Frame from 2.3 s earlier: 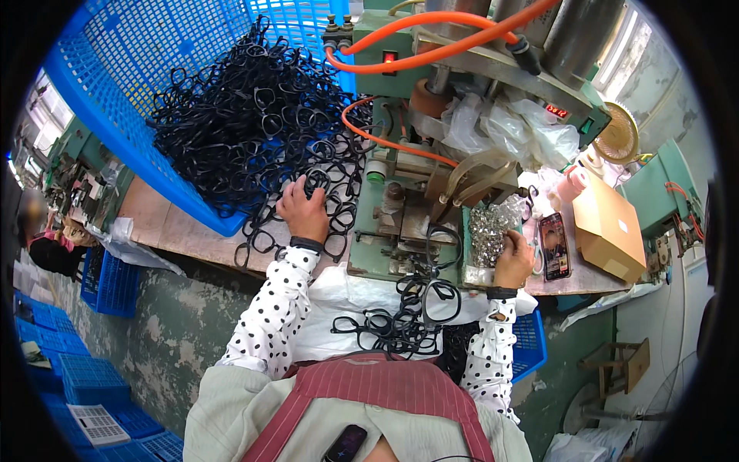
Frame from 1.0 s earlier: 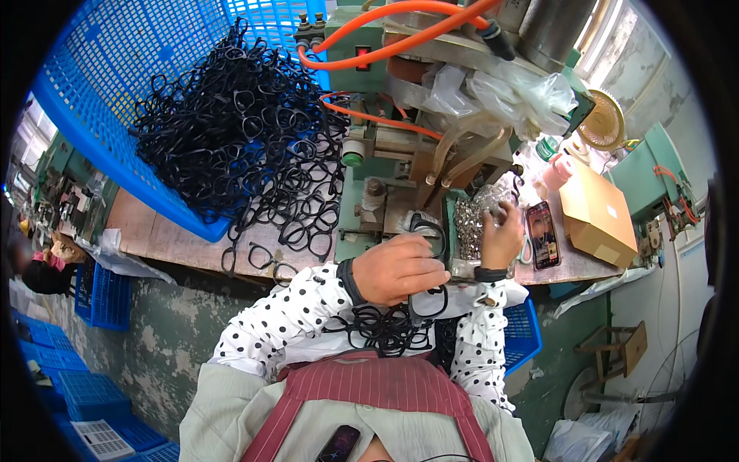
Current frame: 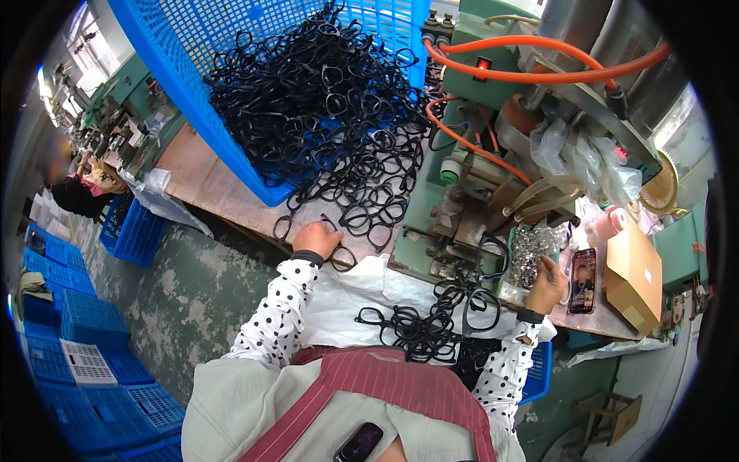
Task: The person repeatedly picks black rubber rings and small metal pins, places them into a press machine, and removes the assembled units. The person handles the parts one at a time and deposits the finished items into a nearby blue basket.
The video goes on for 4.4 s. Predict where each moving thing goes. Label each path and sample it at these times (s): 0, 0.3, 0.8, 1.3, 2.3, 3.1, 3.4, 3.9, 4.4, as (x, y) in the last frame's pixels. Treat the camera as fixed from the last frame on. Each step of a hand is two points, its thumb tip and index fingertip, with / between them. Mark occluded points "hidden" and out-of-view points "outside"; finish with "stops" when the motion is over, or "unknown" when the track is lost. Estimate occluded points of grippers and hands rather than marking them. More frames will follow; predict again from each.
black eyeglass frame: (335, 245) (343, 203) (503, 258) (508, 282) (496, 295) (496, 295) (496, 295) hidden hidden
black eyeglass frame: (288, 216) (288, 216) (288, 216) (288, 216) (296, 202) (473, 249) (476, 268) (468, 166) (467, 241)
left hand: (338, 234)/(326, 236) (351, 207)/(341, 205) (480, 295)/(500, 280) (469, 305)/(501, 301) (302, 225)/(306, 222) (467, 279)/(492, 275) (468, 300)/(494, 297) (461, 178)/(465, 164) (462, 252)/(490, 244)
right hand: (541, 262)/(544, 259) (533, 258)/(535, 252) (492, 245)/(516, 228) (509, 235)/(534, 220) (545, 268)/(544, 270) (510, 248)/(514, 240) (491, 233)/(509, 221) (488, 228)/(515, 219) (492, 229)/(521, 218)

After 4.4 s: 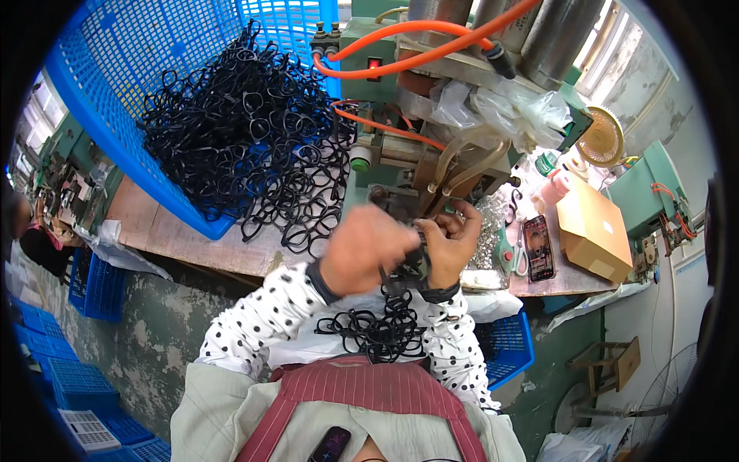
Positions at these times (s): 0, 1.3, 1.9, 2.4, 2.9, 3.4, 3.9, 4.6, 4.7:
black eyeglass frame: (390, 237) (422, 274) (422, 274) (422, 274) hidden hidden hidden hidden hidden
black eyeglass frame: hidden (281, 177) (289, 176) (376, 241) (427, 271) (425, 274) stops
black eyeglass frame: hidden hidden hidden hidden hidden hidden (282, 189) (403, 246) (408, 247)
left hand: (390, 248)/(413, 235) (283, 201)/(287, 192) (298, 180)/(293, 173) (379, 260)/(395, 245) (414, 287)/(439, 274) (409, 292)/(430, 277) (306, 202)/(300, 195) (411, 277)/(438, 263) (412, 284)/(439, 269)
right hand: (423, 219)/(451, 202) (487, 242)/(488, 238) (461, 232)/(461, 224) (419, 222)/(447, 198) (489, 240)/(500, 233) (485, 243)/(487, 238) (485, 245)/(488, 240) (431, 232)/(441, 220) (427, 231)/(439, 218)

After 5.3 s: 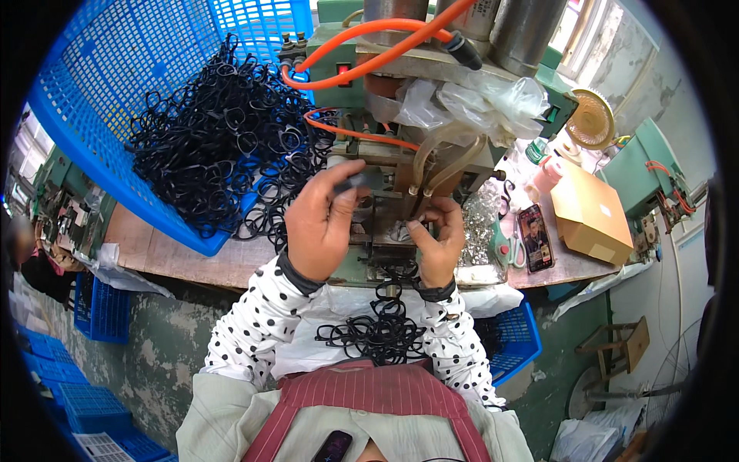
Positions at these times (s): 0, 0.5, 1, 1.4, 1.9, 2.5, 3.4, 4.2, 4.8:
black eyeglass frame: (359, 185) (355, 188) (346, 180) (349, 203) (350, 173) (353, 179) (414, 273) stops
black eyeglass frame: hidden hidden hidden hidden hidden hidden hidden (270, 224) (338, 228)
left hand: (352, 195)/(357, 168) (351, 188)/(356, 165) (350, 186)/(355, 165) (344, 200)/(349, 177) (348, 183)/(348, 167) (348, 190)/(354, 173) (402, 288)/(431, 275) (274, 243)/(283, 234) (336, 230)/(333, 209)
right hand: (413, 222)/(430, 201) (462, 240)/(469, 236) (470, 233)/(471, 225) (413, 232)/(430, 220) (402, 222)/(435, 197) (407, 218)/(440, 192) (437, 264)/(436, 257) (470, 232)/(472, 229) (440, 229)/(444, 221)

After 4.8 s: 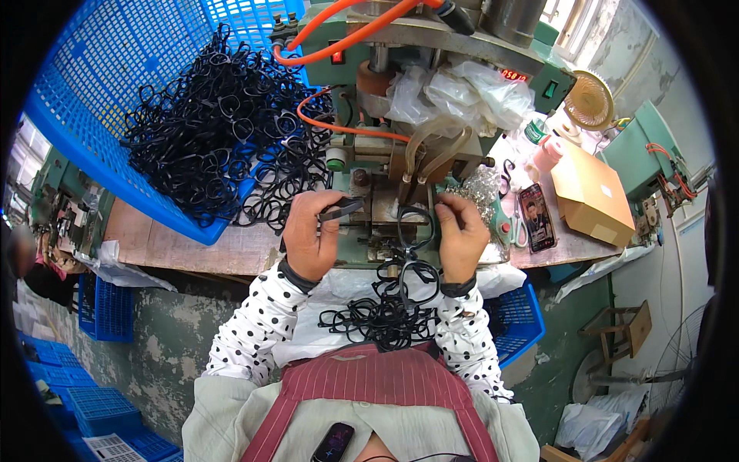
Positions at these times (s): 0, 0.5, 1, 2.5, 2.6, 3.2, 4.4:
black eyeglass frame: (336, 210) (344, 150) (334, 146) (415, 253) stops
black eyeglass frame: hidden hidden hidden hidden hidden (265, 149) (281, 157)
left hand: (334, 209)/(330, 189) (342, 167)/(344, 153) (333, 158)/(343, 148) (403, 265)/(431, 253) (402, 265)/(430, 252) (267, 162)/(265, 151) (282, 167)/(281, 154)
right hand: (439, 207)/(443, 198) (407, 200)/(431, 187) (403, 204)/(429, 190) (488, 212)/(495, 206) (488, 216)/(494, 211) (483, 216)/(484, 212) (420, 207)/(435, 186)

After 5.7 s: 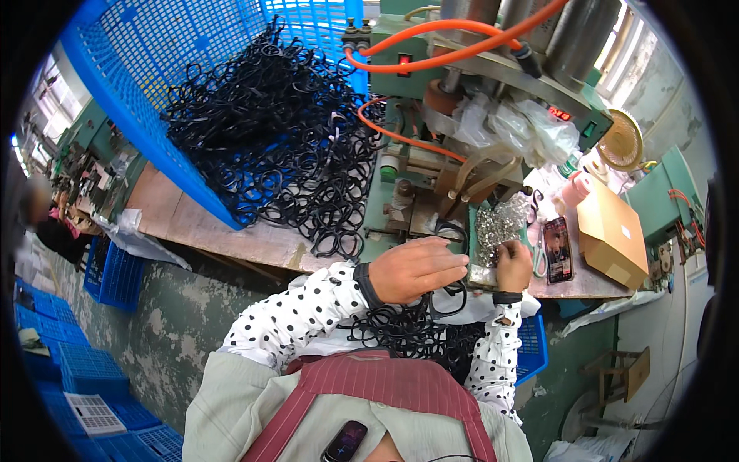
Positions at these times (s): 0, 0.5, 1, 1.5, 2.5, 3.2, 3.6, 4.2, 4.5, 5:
black eyeglass frame: (338, 244) (346, 244) (359, 213) (434, 249) (452, 269) (449, 269) (449, 269) hidden hidden hidden
black eyeglass frame: hidden hidden hidden hidden hidden (269, 197) (348, 202) (430, 265) (444, 272) (450, 270)
left hand: (438, 277)/(463, 269) (342, 252)/(351, 244) (352, 217)/(359, 203) (446, 279)/(465, 259) (438, 285)/(471, 276) (273, 212)/(283, 205) (353, 217)/(374, 201) (437, 294)/(457, 286) (434, 284)/(464, 274) (438, 286)/(466, 275)
right hand: (501, 246)/(507, 244) (511, 243)/(513, 243) (497, 237)/(498, 229) (450, 229)/(469, 208) (505, 243)/(507, 239) (514, 240)/(514, 237) (488, 230)/(490, 223) (444, 214)/(472, 191) (500, 222)/(517, 211) (503, 239)/(507, 238)

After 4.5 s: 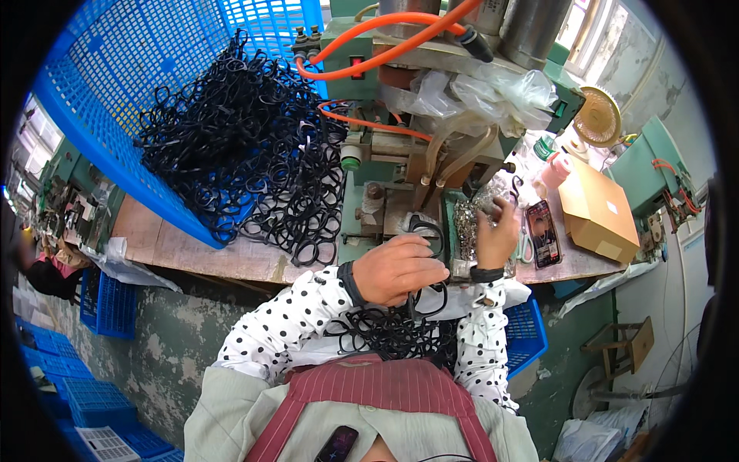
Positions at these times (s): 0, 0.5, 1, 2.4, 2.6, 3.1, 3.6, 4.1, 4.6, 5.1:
black eyeglass frame: hidden (260, 228) (266, 225) (392, 270) (353, 158) (429, 270) stops
black eyeglass frame: hidden hidden hidden hidden hidden hidden hidden (289, 216) (349, 221) (409, 253)
left hand: (416, 284)/(445, 272) (420, 285)/(447, 273) (277, 217)/(281, 226) (405, 280)/(423, 265) (353, 170)/(365, 155) (414, 280)/(446, 270) (412, 282)/(436, 264) (303, 221)/(302, 210) (339, 228)/(354, 206) (417, 283)/(440, 270)
right hand: (480, 214)/(496, 201) (485, 231)/(489, 229) (489, 231)/(491, 228) (418, 212)/(446, 186) (419, 216)/(449, 192) (489, 229)/(497, 222) (477, 236)/(484, 232) (484, 234)/(487, 233) (484, 230)/(483, 225) (422, 214)/(441, 196)

